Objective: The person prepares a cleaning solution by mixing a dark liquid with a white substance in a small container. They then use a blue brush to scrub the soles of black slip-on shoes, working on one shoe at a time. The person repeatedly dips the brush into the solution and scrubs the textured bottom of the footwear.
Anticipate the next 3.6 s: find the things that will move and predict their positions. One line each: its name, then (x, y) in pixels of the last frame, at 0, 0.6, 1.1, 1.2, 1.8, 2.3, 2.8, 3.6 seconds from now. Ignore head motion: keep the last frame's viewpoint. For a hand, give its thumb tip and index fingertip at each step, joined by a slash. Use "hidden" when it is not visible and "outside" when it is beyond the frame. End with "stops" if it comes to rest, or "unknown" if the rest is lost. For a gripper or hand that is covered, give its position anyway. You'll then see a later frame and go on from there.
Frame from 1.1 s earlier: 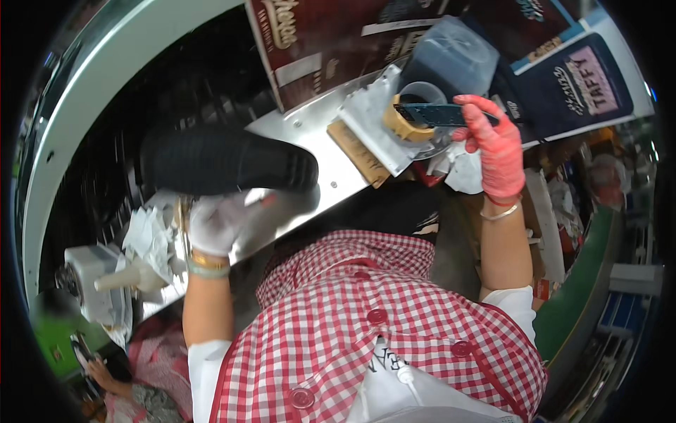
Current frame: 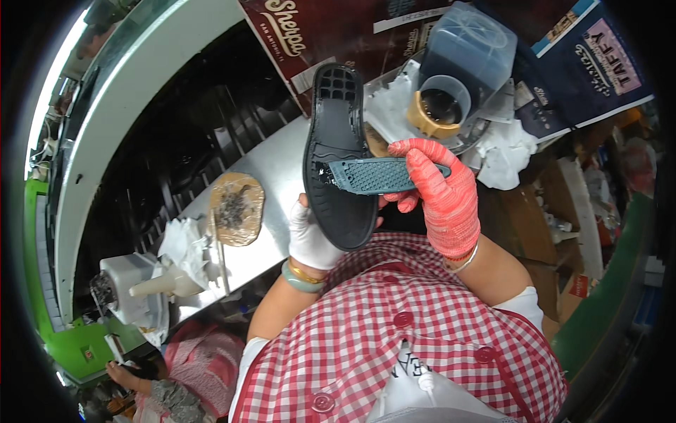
black shoe sole: (339, 153) (340, 156) (352, 165) (349, 170) (342, 167) (341, 175) (304, 228) (276, 221)
blue brush: (382, 174) (379, 155) (398, 116) (389, 144) (368, 204) (346, 235) (291, 242) (272, 227)
left hand: (295, 196)/(353, 168) (315, 221)/(360, 174) (323, 237)/(366, 193) (320, 229)/(364, 189) (300, 202)/(350, 183) (286, 196)/(335, 179) (275, 204)/(315, 210) (257, 203)/(284, 215)
right hand: (416, 152)/(395, 150) (406, 143)/(391, 136) (424, 103)/(405, 102) (415, 119)/(397, 123) (384, 180)/(372, 184) (358, 216)/(348, 213) (285, 225)/(287, 224) (265, 210)/(273, 210)

